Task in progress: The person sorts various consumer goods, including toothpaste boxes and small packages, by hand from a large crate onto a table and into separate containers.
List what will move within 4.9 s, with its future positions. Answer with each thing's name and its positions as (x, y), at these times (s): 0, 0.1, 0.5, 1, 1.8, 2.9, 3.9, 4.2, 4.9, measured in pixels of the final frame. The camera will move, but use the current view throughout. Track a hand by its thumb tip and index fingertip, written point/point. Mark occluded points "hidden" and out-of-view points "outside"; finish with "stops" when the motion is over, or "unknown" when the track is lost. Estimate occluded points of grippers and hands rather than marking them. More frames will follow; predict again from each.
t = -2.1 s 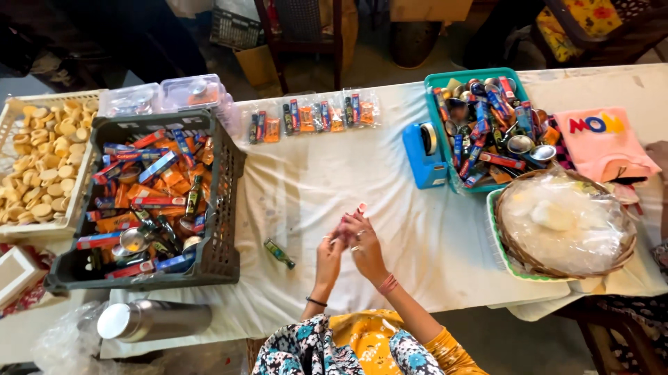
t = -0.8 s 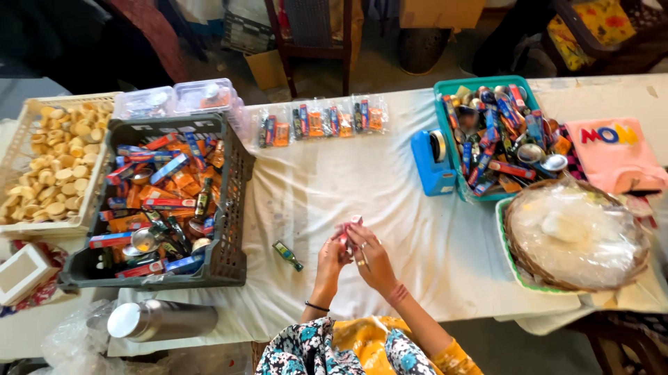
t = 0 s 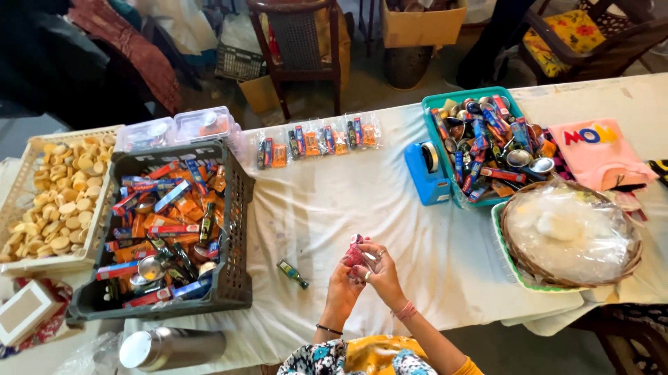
blue and red toothpaste box: (356, 244) (351, 243) (365, 219) (349, 221) (382, 240) (366, 257) (342, 239) (356, 239) (371, 253)
strip of red sachets: (354, 257) (355, 256) (340, 227) (373, 223) (368, 249) (377, 235) (350, 248) (348, 249) (362, 240)
left hand: (347, 266)/(353, 255) (351, 260)/(352, 251) (354, 242)/(353, 229) (344, 243)/(348, 232) (387, 259)/(372, 249) (371, 268)/(360, 259) (350, 263)/(352, 264) (363, 262)/(360, 265) (376, 274)/(369, 275)
right hand: (357, 267)/(361, 246) (357, 262)/(362, 243) (362, 231)/(360, 221) (394, 222)/(391, 210) (381, 246)/(384, 240) (380, 222)/(374, 225) (355, 259)/(347, 241) (364, 252)/(362, 237) (371, 239)/(366, 228)

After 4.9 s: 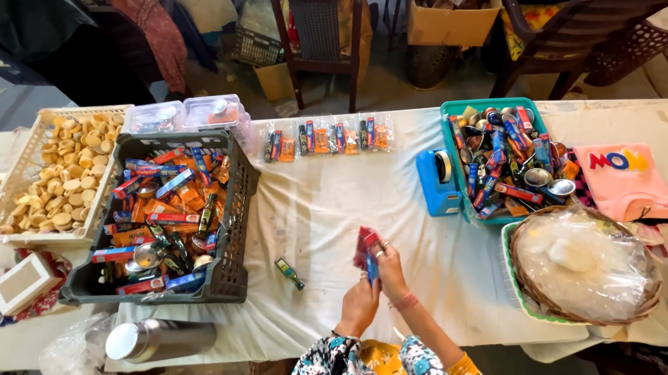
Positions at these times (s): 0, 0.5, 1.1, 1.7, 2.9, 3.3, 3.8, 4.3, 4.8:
blue and red toothpaste box: (372, 262) (368, 266) (337, 268) (393, 238) stops
strip of red sachets: (364, 246) (373, 253) (351, 277) (435, 259) (395, 247) (383, 251) (407, 246) (377, 265) (404, 248)
small dark green bottle: (289, 273) (289, 273) (289, 273) (289, 268) (388, 271) (381, 265) (400, 269) (387, 255) (398, 270)
left hand: (375, 281)/(369, 280) (350, 268)/(370, 278) (332, 262)/(338, 258) (313, 275)/(292, 261) (385, 284)/(372, 268) (380, 275)/(379, 288) (384, 275)/(391, 299) (377, 274)/(376, 289) (386, 281)/(389, 309)
right hand: (374, 245)/(369, 234) (383, 243)/(364, 249) (355, 266)/(345, 267) (444, 254)/(437, 249) (395, 241)/(390, 238) (395, 246)/(383, 248) (408, 235)/(399, 237) (383, 258)/(376, 260) (410, 234)/(398, 241)

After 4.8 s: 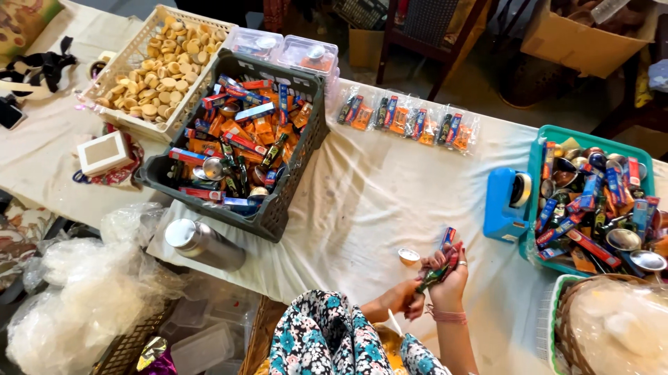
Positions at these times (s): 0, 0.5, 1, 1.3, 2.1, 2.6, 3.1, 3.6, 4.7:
blue and red toothpaste box: (447, 240) (447, 240) (447, 240) (447, 240) (408, 235) (401, 236) (400, 234) (398, 233) (396, 225)
strip of red sachets: (450, 257) (432, 266) (426, 274) (456, 279) (419, 256) (406, 260) (418, 277) (424, 278) (458, 283)
small dark green bottle: (434, 276) (429, 273) (421, 253) (458, 261) (417, 238) (404, 239) (409, 244) stops
small round foil-lidded cup: (408, 255) (408, 255) (408, 255) (408, 255) (411, 263) (416, 263) (426, 261) (443, 259) (443, 259)
left hand: (420, 281)/(412, 308) (419, 282)/(411, 311) (409, 282)/(402, 300) (406, 279)/(400, 288) (390, 265)/(393, 249) (395, 280)/(399, 252) (391, 266)/(395, 252) (397, 250)/(383, 238) (392, 263)/(400, 243)
right hand: (461, 247)/(447, 249) (441, 260)/(426, 259) (430, 269)/(418, 272) (466, 274)/(457, 273) (418, 265)/(417, 248) (408, 263)/(406, 250) (426, 271)/(419, 267) (435, 273)/(428, 273) outside

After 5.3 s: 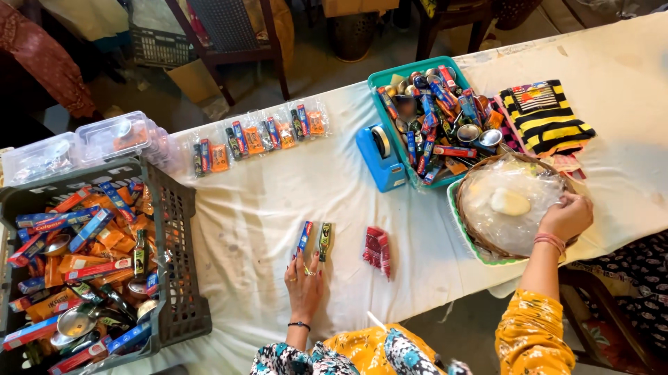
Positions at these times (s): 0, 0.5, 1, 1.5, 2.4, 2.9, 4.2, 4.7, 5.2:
small clear plastic bag: (553, 195) (589, 200) (472, 234) (342, 271) (332, 271) (324, 285) (320, 273) (322, 270) (312, 279)
left hand: (319, 272)/(316, 253) (319, 273)/(315, 254) (337, 275)/(312, 251) (317, 274)/(323, 263) (302, 271)/(308, 272) (285, 274)/(289, 273) (276, 279)/(295, 262) (315, 290)/(321, 286) (302, 283)/(299, 275)
right hand: (565, 200)/(564, 197) (613, 208)/(620, 207) (563, 200)/(566, 195) (345, 247)/(347, 236) (353, 252)/(352, 247) (347, 276)/(343, 276) (347, 279)/(343, 277) (335, 272)/(332, 257) (327, 270)/(331, 250)

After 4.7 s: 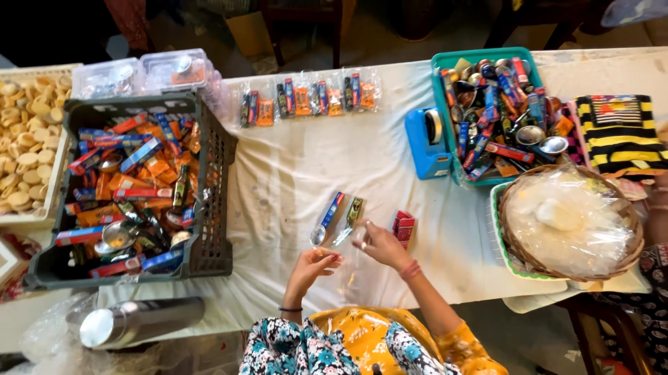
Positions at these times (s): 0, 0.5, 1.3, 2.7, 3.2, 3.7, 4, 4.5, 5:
small dark green bottle: (354, 213) (358, 222) (375, 235) (363, 241) (355, 247) (340, 267) (341, 286) (349, 266) (324, 246)
small clear plastic bag: (343, 240) (331, 247) (322, 244) (345, 253) (352, 257) (346, 268) (349, 277) (369, 262) (342, 234)
left hand: (334, 257)/(339, 255) (322, 248)/(319, 241) (326, 246)/(329, 243) (341, 258)/(341, 246) (353, 266)/(352, 254) (352, 265)/(358, 262) (344, 261)/(352, 254) (354, 266)/(362, 268) (328, 245)/(334, 235)
right hand: (356, 245)/(355, 229) (348, 241)/(356, 223) (386, 244)/(384, 233) (377, 238)/(379, 222) (366, 240)/(370, 227) (348, 252)/(350, 246) (345, 257)/(342, 253) (375, 230)/(375, 236) (374, 238)/(371, 231)

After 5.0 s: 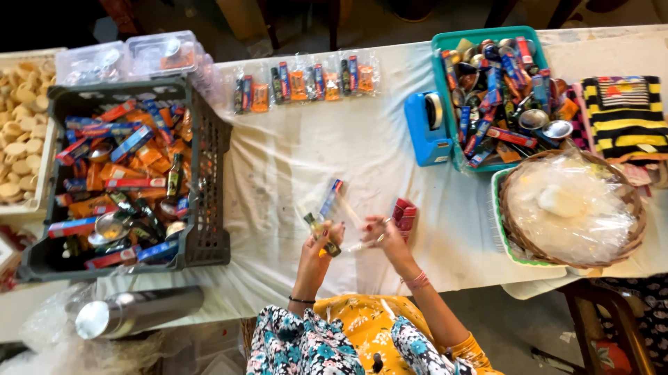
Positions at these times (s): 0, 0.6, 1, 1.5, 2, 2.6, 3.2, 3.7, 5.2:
blue and red toothpaste box: (331, 198) (331, 198) (331, 198) (337, 201) (373, 217) (357, 224) (371, 226) (368, 225) (354, 237)
small dark green bottle: (322, 234) (317, 242) (299, 245) (292, 248) (309, 238) (318, 236) (321, 240) (326, 243) (339, 263)
small clear plastic bag: (340, 222) (322, 234) (328, 237) (308, 240) (315, 235) (319, 231) (325, 234) (330, 237) (348, 257)
left hand: (326, 234)/(332, 224) (317, 237)/(323, 224) (305, 236)/(306, 228) (303, 236)/(300, 233) (325, 239)/(320, 235) (333, 241)/(327, 239) (333, 242)/(330, 236) (338, 247)/(337, 239) (352, 254)/(357, 250)
right hand: (373, 227)/(370, 219) (338, 257)/(345, 250) (347, 233)/(344, 232) (329, 226)/(327, 210) (375, 235)/(382, 219) (377, 231)/(371, 220) (386, 233)/(381, 223) (375, 230)/(375, 211) (357, 230)/(360, 220)

